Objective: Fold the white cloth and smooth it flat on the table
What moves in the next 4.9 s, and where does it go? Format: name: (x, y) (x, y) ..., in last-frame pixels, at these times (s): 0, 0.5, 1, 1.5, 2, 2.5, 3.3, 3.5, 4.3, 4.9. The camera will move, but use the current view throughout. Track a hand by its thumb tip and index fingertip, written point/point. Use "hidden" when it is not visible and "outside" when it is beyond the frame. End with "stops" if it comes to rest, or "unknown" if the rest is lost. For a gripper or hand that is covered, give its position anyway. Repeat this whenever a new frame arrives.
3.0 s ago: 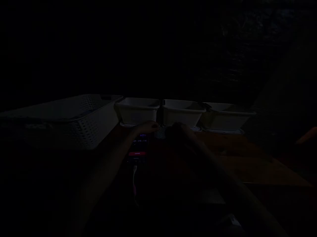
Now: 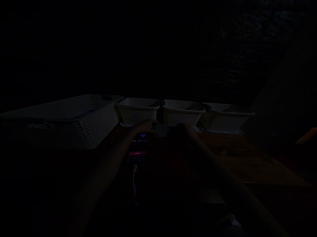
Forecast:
small white patterned cloth: (162, 130) (163, 129) (162, 129) (162, 130) (164, 126) (166, 121) (168, 127) (168, 125) (166, 136) (167, 136)
left hand: (158, 134)/(159, 126) (158, 132)/(159, 125) (157, 134)/(159, 128) (156, 137)/(159, 131) (158, 130)/(159, 125) (158, 118)/(158, 118) (166, 122)/(168, 114) (165, 121)/(167, 112) (165, 124)/(164, 121) (165, 125)/(164, 121)
right hand: (179, 131)/(177, 129) (176, 134)/(174, 127) (174, 135)/(173, 134) (175, 136)/(174, 134) (174, 132)/(173, 128) (173, 130)/(175, 122) (170, 126)/(169, 125) (171, 125)/(170, 126) (172, 125)/(173, 123) (174, 124)/(174, 124)

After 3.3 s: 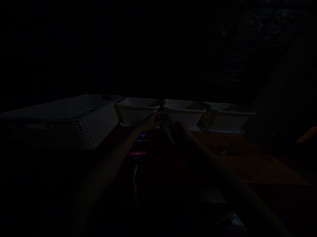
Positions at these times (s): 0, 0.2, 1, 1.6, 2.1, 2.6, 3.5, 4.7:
small white patterned cloth: (168, 126) (169, 125) (166, 136) (168, 136) (167, 136) (167, 136) (165, 137) (163, 139)
left hand: (166, 122)/(168, 114) (166, 121)/(167, 112) (166, 124)/(165, 121) (165, 124)/(165, 121) (165, 123)/(165, 122) stops

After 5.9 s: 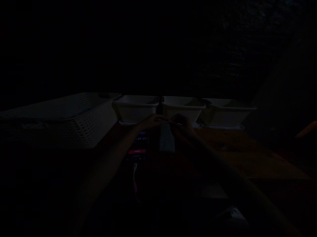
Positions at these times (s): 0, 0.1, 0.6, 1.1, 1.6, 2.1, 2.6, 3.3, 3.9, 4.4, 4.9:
small white patterned cloth: (167, 137) (167, 137) (167, 135) (164, 135) (166, 135) (166, 124) (165, 125) (166, 119) stops
left hand: (165, 123)/(168, 121) (165, 123)/(167, 122) (164, 121)/(165, 121) (165, 122)/(165, 121) (165, 122)/(166, 122) (161, 115)/(162, 115) (162, 114)/(162, 116) (161, 113)/(160, 113) (159, 112)/(159, 111) (160, 112)/(160, 114) (160, 111)/(161, 113)
right hand: (171, 123)/(172, 121) (171, 122)/(172, 121) (173, 121)/(174, 120) (172, 122)/(173, 121) (170, 123)/(170, 120) (168, 127)/(167, 123) (166, 127)/(166, 124) (176, 118)/(177, 118) (176, 116)/(176, 117) (177, 117)/(176, 121) (179, 115)/(177, 118)

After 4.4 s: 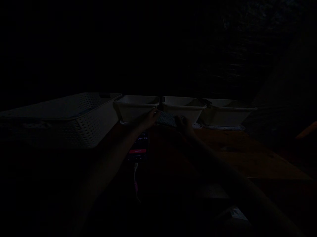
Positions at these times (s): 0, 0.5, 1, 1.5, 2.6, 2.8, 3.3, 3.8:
left hand: (161, 113)/(161, 114) (161, 111)/(162, 113) (161, 110)/(162, 111) (164, 113)/(166, 114) (160, 110)/(160, 109) (157, 107)/(158, 108) (156, 106)/(157, 109) (157, 106)/(159, 107)
right hand: (178, 117)/(177, 121) (179, 115)/(177, 119) (181, 114)/(178, 118) (172, 123)/(173, 115) (173, 124)/(175, 117) (172, 125)/(174, 119) (169, 129)/(170, 123) (175, 119)/(177, 114)

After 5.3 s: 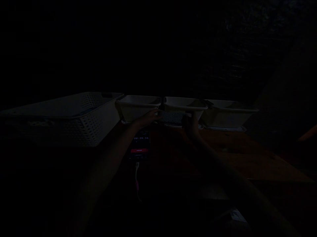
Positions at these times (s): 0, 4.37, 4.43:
small white patterned cloth: (171, 118) (166, 125) (166, 125)
left hand: (163, 117)/(164, 113) (164, 133)/(169, 125) (165, 131)/(170, 123)
right hand: (185, 116)/(186, 113) (170, 133)/(171, 126) (170, 131)/(171, 126)

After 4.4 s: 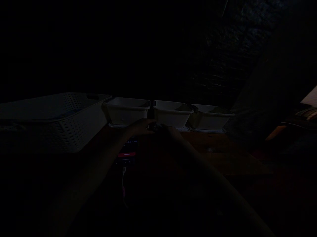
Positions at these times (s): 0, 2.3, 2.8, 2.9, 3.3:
left hand: (154, 133)/(159, 125) (179, 116)/(181, 110) (178, 115)/(181, 110) (174, 111)/(177, 106) (138, 125)/(142, 121)

